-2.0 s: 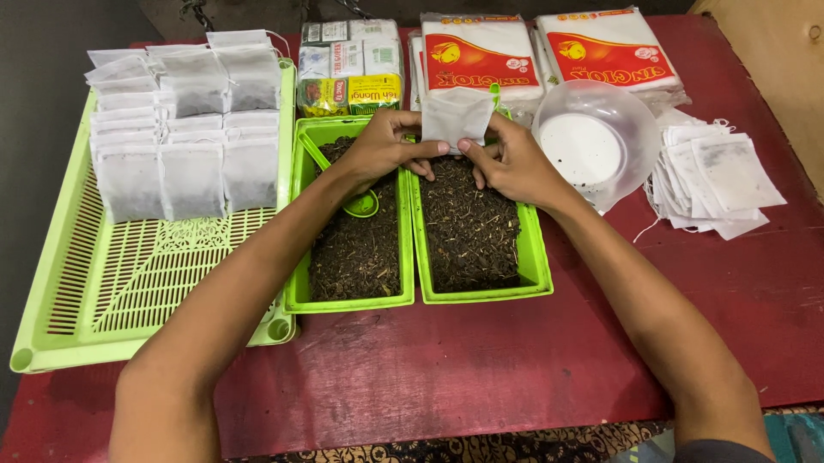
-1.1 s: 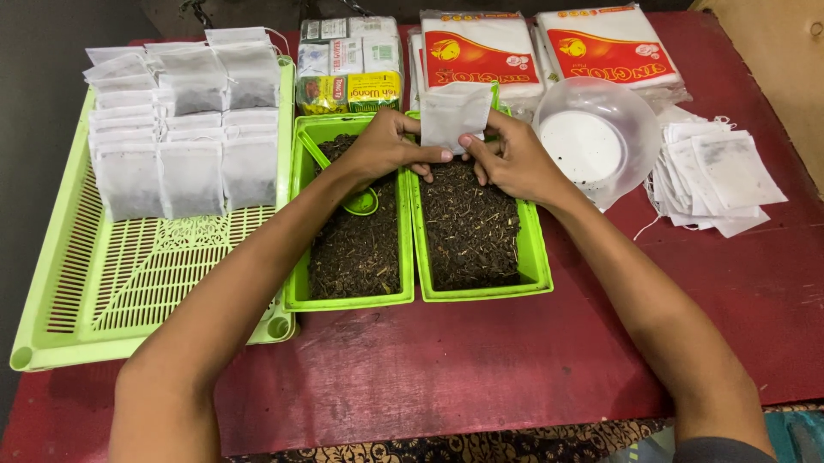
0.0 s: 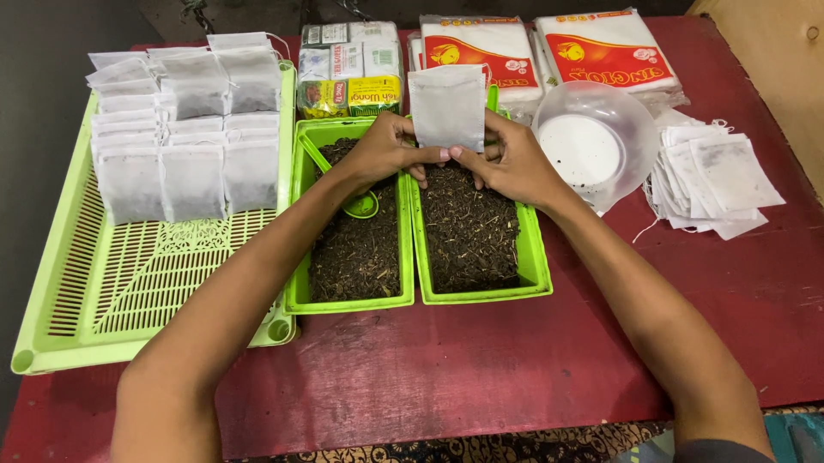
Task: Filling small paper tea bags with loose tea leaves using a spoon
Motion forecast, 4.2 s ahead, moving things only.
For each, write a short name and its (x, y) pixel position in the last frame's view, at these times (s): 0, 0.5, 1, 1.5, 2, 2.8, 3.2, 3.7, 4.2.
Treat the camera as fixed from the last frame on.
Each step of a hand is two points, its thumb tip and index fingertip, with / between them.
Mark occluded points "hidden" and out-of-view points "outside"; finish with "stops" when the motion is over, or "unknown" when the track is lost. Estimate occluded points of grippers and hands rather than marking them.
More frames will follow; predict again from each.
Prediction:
white paper tea bag: (447, 109) (461, 110) (462, 103) (460, 104) (459, 105) (461, 102) (465, 98) (469, 102) (452, 123)
left hand: (447, 158)/(450, 142) (448, 157)/(452, 130) (448, 151)/(450, 130) (449, 152)/(449, 134) (448, 152)/(449, 133) (448, 146)/(450, 132) (443, 132)/(446, 137) (443, 136)/(420, 129) (445, 137)/(443, 129)
right hand: (457, 152)/(451, 126) (462, 148)/(459, 131) (465, 141)/(458, 131) (464, 144)/(457, 134) (461, 149)/(454, 132) (461, 153)/(454, 127) (466, 148)/(455, 126) (466, 150)/(459, 130) (464, 167)/(463, 149)

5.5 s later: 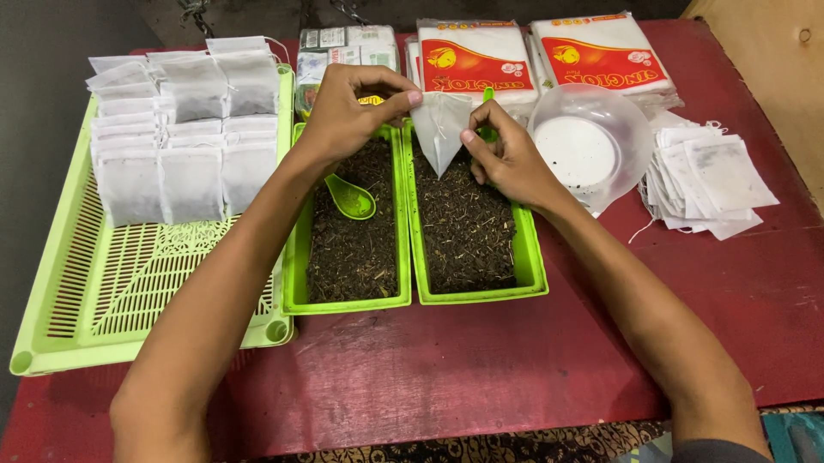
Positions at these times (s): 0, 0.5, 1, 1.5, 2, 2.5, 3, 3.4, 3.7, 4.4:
white paper tea bag: (440, 130) (446, 133) (445, 140) (434, 118) (431, 115) (423, 103) stops
green plastic spoon: (488, 126) (488, 126) (488, 126) (488, 126) (454, 140) (435, 112) (419, 106) (425, 112) (425, 115) (441, 115)
left hand: (423, 97)/(420, 97) (432, 113)/(433, 104) (438, 120)/(430, 113) (424, 98)/(425, 86) (420, 94)/(423, 86) (413, 85)/(413, 76) (416, 88)/(414, 81) (413, 85)/(412, 77) stops
right hand: (462, 136)/(472, 136) (447, 164)/(459, 118) (462, 137)/(464, 133) (487, 122)/(493, 115) (472, 152)/(481, 140) (481, 109)/(490, 108) (470, 109)/(470, 106) (475, 108)/(475, 105) (471, 108)/(471, 107) (480, 107)/(481, 105)

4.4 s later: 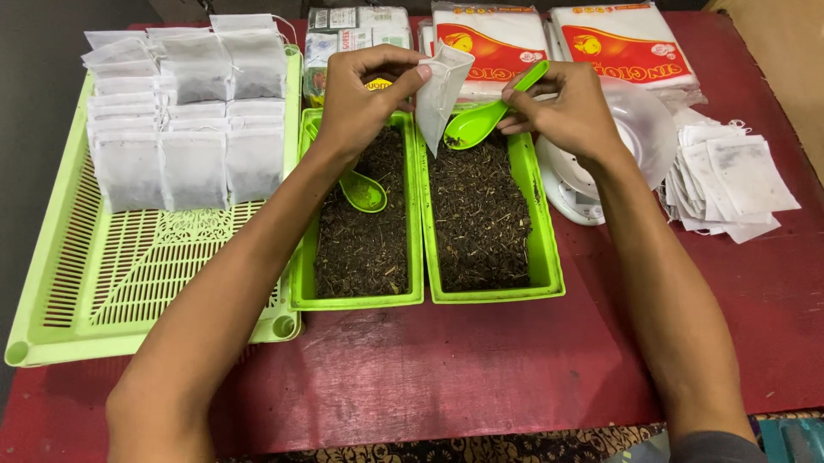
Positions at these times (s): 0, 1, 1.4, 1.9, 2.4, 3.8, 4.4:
white paper tea bag: (440, 95) (470, 134) (469, 136) (470, 135) (456, 106) (456, 113) (457, 113)
green plastic spoon: (491, 112) (565, 59) (545, 65) (538, 67) (550, 97) (511, 122) (515, 135)
left hand: (430, 72)/(430, 63) (475, 113)/(465, 109) (474, 112)/(462, 108) (475, 109)/(460, 107) (450, 84)/(446, 78) stops
right hand: (502, 99)/(503, 96) (586, 30)/(592, 36) (568, 45)/(571, 48) (554, 50)/(557, 54) (567, 81)/(564, 84) (519, 110)/(519, 108) (521, 121)/(533, 119)

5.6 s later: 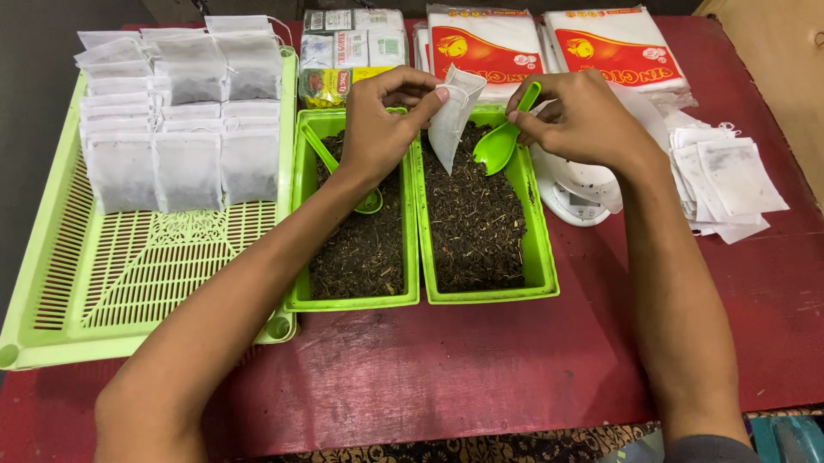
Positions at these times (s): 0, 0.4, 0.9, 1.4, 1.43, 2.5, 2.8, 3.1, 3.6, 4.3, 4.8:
green plastic spoon: (506, 132) (512, 128) (541, 100) (566, 58) (566, 57) (534, 68) (568, 69) (524, 137) (496, 204) (491, 221) (491, 223)
left hand: (447, 92)/(444, 88) (445, 93)/(444, 89) (447, 94)/(448, 91) (455, 105)/(457, 98) (456, 106)/(457, 99) (458, 106)/(459, 100) (452, 100)/(452, 90) stops
right hand: (515, 116)/(510, 117) (517, 110)/(522, 114) (553, 82)/(553, 77) (586, 32)/(596, 31) (585, 32)/(595, 31) (555, 51)/(556, 50) (596, 47)/(581, 33) (522, 127)/(512, 105) (491, 210)/(491, 210) (502, 232)/(489, 223) (501, 233)/(494, 226)

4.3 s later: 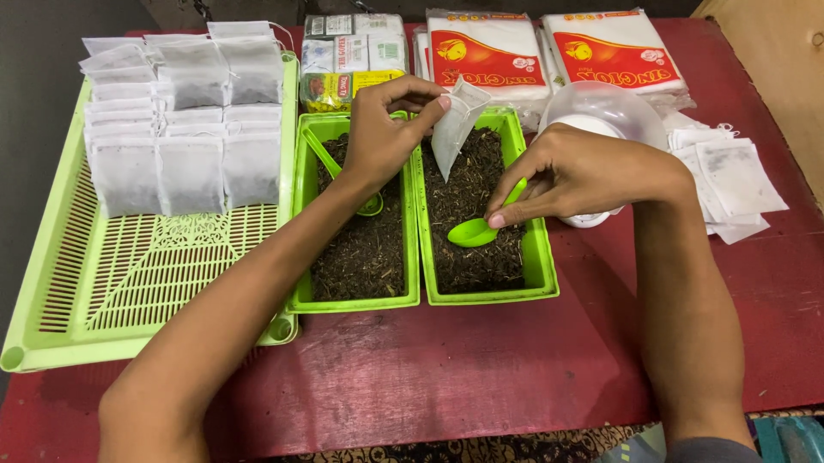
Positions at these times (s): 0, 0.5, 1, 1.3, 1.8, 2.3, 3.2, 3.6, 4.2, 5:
white paper tea bag: (456, 125) (456, 125) (456, 125) (454, 118) (446, 110) (448, 112) (451, 113) (452, 110) (448, 105) (446, 104)
green plastic spoon: (488, 223) (488, 224) (480, 216) (491, 187) (509, 156) (525, 245) (502, 140) (500, 246) (481, 170) (516, 114)
left hand: (448, 99)/(449, 95) (449, 101)/(450, 97) (449, 100)/(450, 97) (444, 93)/(445, 88) (430, 84)/(434, 77) (432, 85)/(435, 79) (435, 89)/(439, 79) (435, 86)/(441, 81) (430, 85)/(434, 73) (429, 83)/(429, 76)
right hand: (499, 233)/(487, 224) (498, 234)/(491, 227) (477, 219)/(473, 217) (482, 188)/(483, 186) (505, 150)/(507, 155) (512, 235)/(527, 239) (502, 116)/(507, 132) (493, 229)/(502, 240) (478, 144)/(490, 163) (527, 70)/(530, 91)

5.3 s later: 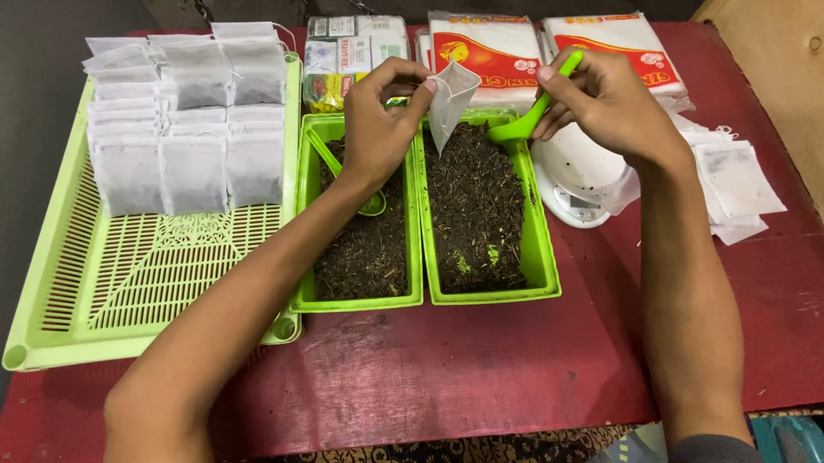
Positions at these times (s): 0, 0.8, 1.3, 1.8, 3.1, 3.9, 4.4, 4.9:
white paper tea bag: (449, 104) (449, 109) (448, 113) (452, 116) (464, 134) (450, 110) stops
green plastic spoon: (533, 112) (521, 159) (512, 146) (504, 149) (532, 76) (546, 90) (512, 120) (513, 123)
left hand: (433, 84)/(431, 76) (435, 87)/(431, 80) (435, 90)/(433, 83) (437, 91)/(435, 83) (465, 107)/(460, 99) (439, 87)/(437, 80) (441, 88)/(440, 85) (442, 91)/(441, 86)
right hand: (536, 74)/(548, 95) (499, 173)/(516, 167) (524, 148)/(517, 141) (517, 150)/(506, 145) (552, 74)/(550, 67) (560, 84)/(555, 73) (525, 119)/(522, 109) (528, 117)/(517, 108)

